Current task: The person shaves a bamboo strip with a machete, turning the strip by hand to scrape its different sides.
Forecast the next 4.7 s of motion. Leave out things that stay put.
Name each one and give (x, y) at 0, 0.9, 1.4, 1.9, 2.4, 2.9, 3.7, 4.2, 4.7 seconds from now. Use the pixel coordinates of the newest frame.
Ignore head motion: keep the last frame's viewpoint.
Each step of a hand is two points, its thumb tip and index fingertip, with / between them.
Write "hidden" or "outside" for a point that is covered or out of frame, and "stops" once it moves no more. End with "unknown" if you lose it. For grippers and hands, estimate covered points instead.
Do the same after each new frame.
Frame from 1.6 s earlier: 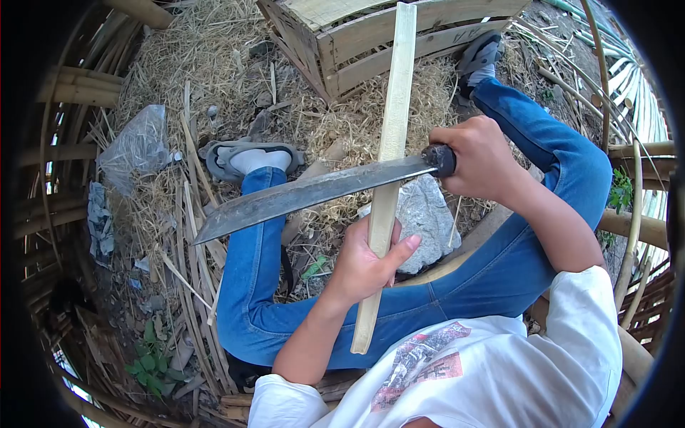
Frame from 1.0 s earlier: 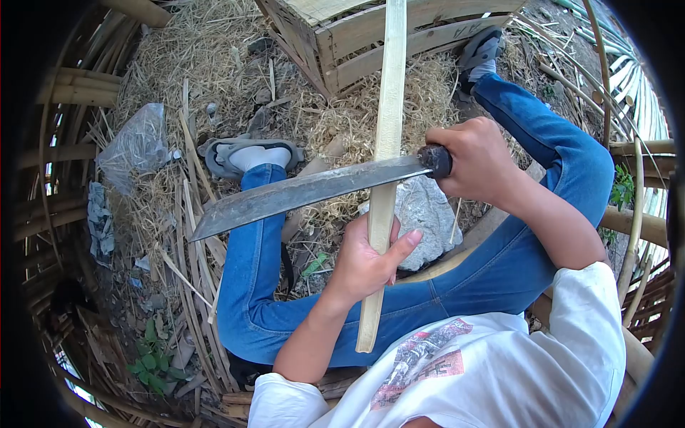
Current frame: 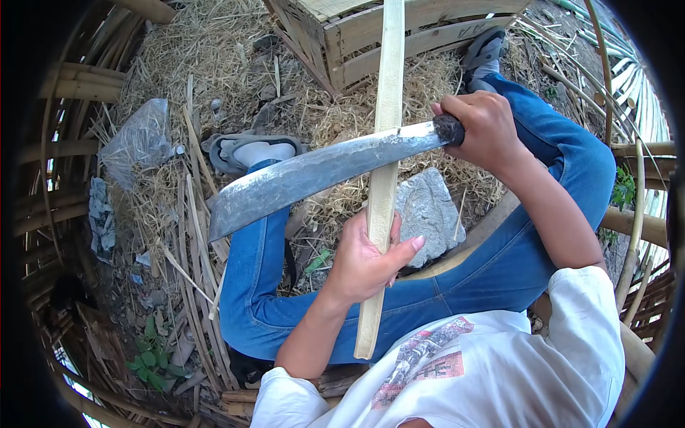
machete with dark handle: (345, 159) (339, 135) (363, 100) (384, 63) (450, 7) (382, 65) (368, 57) (335, 194) (381, 49)
pale bamboo strip: (383, 182) (403, 175) (400, 178) (398, 176) (395, 168) (404, 178) (395, 176) (389, 179) (383, 190)
left hand: (421, 242)/(393, 241) (434, 247)/(402, 253) (425, 251)/(400, 252) (420, 255)/(396, 252) (420, 250)/(391, 253) (416, 267)/(391, 264) (419, 251)/(389, 248) (416, 255)/(386, 247) (400, 263)/(377, 249)
right hand: (437, 120)/(452, 119) (453, 124)/(458, 118) (470, 107)/(470, 90) (490, 77)/(494, 66) (513, 63)/(517, 51) (494, 81)/(494, 64) (487, 91)/(487, 77) (435, 154)/(447, 148) (481, 87)/(483, 79)

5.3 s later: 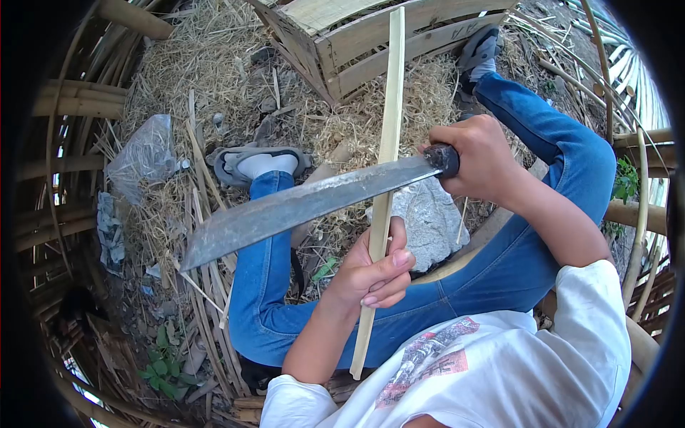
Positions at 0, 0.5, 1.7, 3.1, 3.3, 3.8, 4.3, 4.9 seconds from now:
machete with dark handle: (332, 193) (341, 156) hidden (324, 173) (328, 190) (328, 192) (327, 198) (342, 190)
pale bamboo strip: (383, 197) (383, 192) (364, 187) (372, 183) (372, 183) (379, 185) (382, 180) (387, 183)
left hand: (403, 253)/(388, 254) (407, 236)/(390, 251) (369, 219)/(374, 234) (397, 214)/(381, 214) (385, 207)/(380, 203) (388, 207)/(384, 199) (396, 210)/(389, 201) (402, 219)/(394, 203)
right hand: (442, 164)/(444, 155) (455, 146)/(455, 138) unknown

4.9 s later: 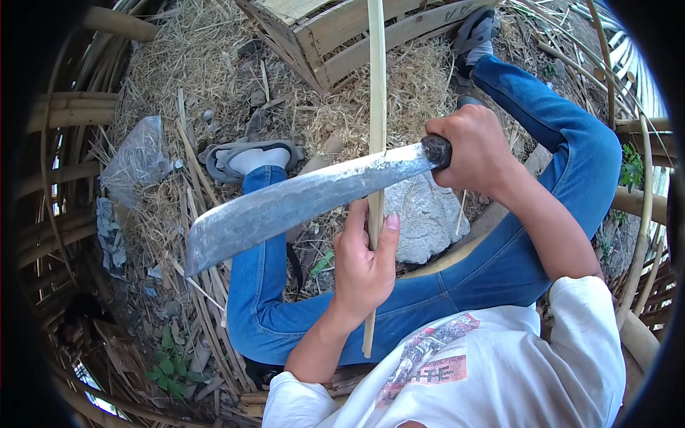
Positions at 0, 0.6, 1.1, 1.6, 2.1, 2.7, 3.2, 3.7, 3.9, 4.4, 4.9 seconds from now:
machete with dark handle: (330, 186) (386, 4) (318, 187) (383, 16) (328, 135) (380, 8) (334, 105) outside outside (326, 122) (323, 158)
pale bamboo strip: (377, 178) (406, 183) (379, 176) (403, 183) (387, 193) (406, 191) (386, 196) (405, 199) (389, 192) (378, 188) (377, 187)
left hand: (394, 216)/(386, 199) (412, 236)/(406, 230) (393, 220)/(386, 222) (409, 236)/(403, 238) (400, 234)/(392, 233) (413, 241)/(402, 240) (394, 248)/(389, 236) (397, 260)/(398, 248) (390, 250)/(391, 238) (389, 230)/(379, 226) (387, 234)/(378, 223)
right hand: (444, 163)/(444, 148) (490, 79)/(488, 66) (442, 169)/(440, 158) (488, 87)/(489, 78) (454, 135)/(452, 123) (486, 82)/(485, 76) (461, 116)/(461, 103) (510, 48)/(512, 36) (521, 38)/(525, 33) (450, 134)/(444, 124) (442, 149)/(445, 134)

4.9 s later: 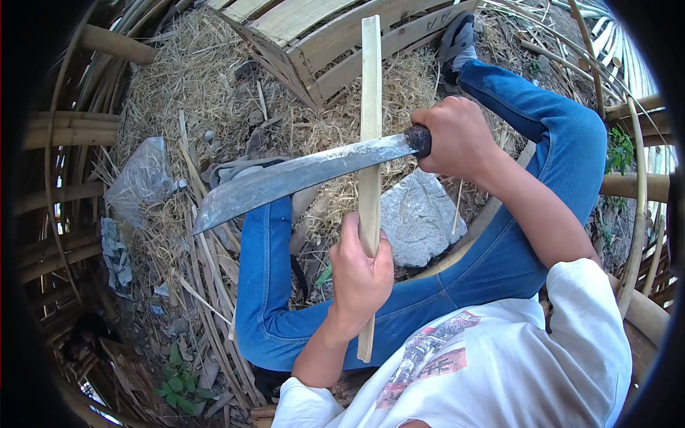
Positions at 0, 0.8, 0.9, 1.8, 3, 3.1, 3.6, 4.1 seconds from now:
machete with dark handle: (319, 167) (316, 103) (310, 155) (313, 133) (356, 44) (368, 17) outside outside
pale bamboo strip: (369, 190) (366, 179) (360, 183) (376, 191) (381, 193) (382, 195) (383, 203) (389, 188)
left hand: (382, 233)/(373, 224) (373, 236)/(370, 232) (371, 234)/(366, 227) (381, 244)/(376, 232) (386, 252)/(379, 232) (385, 255)/(380, 236) (386, 262)/(386, 239) (384, 259)/(380, 241)
right hand: (427, 150)/(429, 136) (441, 114)/(441, 106) (433, 142)/(433, 133) (434, 132)/(434, 121) (474, 68)/(472, 49) (478, 56)/(478, 40) (485, 41)/(487, 26) (476, 53)/(473, 39)

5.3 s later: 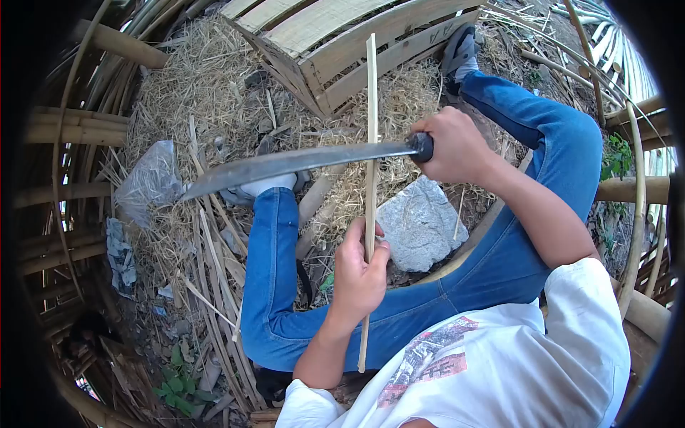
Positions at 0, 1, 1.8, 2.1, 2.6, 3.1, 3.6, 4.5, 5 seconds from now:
machete with dark handle: (316, 157) (336, 115) (329, 133) (323, 189) (326, 184) (370, 50) (462, 8) (324, 194) (372, 48)
pale bamboo strip: (370, 203) (382, 204) (384, 205) (381, 207) (378, 210) (388, 213) (391, 206) (374, 203) (395, 201)
left hand: (385, 243)/(381, 233) (397, 254)/(388, 239) (396, 246)/(391, 239) (396, 236)/(389, 237) (393, 244)/(386, 243) (397, 252)/(393, 252) (395, 249)/(394, 251) (402, 247)/(385, 244) (412, 252)/(397, 248)
right hand: (424, 155)/(418, 147) (447, 114)/(441, 98) (440, 134)/(431, 120) (430, 172)/(430, 164) (433, 162)/(428, 149) (467, 91)/(463, 79) (493, 56)/(500, 56) (428, 165)/(427, 154) (471, 91)/(468, 82)

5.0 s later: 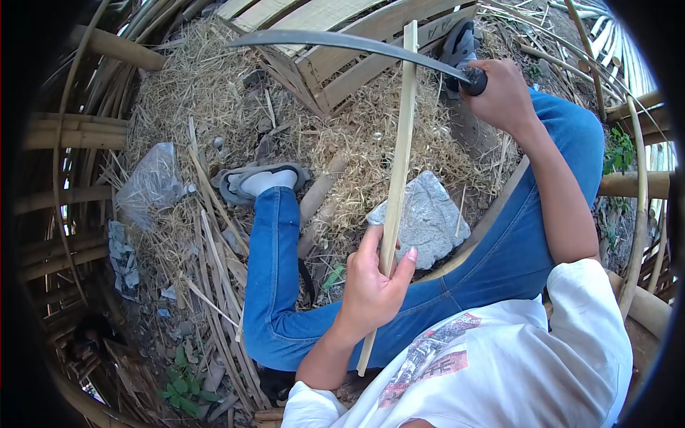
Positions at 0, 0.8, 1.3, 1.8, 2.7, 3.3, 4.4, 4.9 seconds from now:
machete with dark handle: (369, 45) (384, 16) (325, 214) (379, 177) (441, 45) (385, 123) (411, 114) (412, 110)
pale bamboo strip: (395, 199) (397, 199) (385, 192) (450, 142) (444, 188) (440, 192) (484, 174) (483, 176)
left hand: (413, 250)/(398, 246) (399, 255)/(397, 242) (406, 235)/(393, 229) (463, 186)/(458, 177) (456, 230)/(448, 216) (450, 213)/(435, 201) (501, 190)/(470, 168) (496, 189)/(469, 171)
right hand: (470, 87)/(467, 77) (473, 75)/(473, 67) (432, 190)/(426, 182) (476, 150)/(479, 139) (489, 100)/(500, 106) (467, 135)/(469, 132) (494, 147)/(497, 145) (492, 140)/(504, 143)

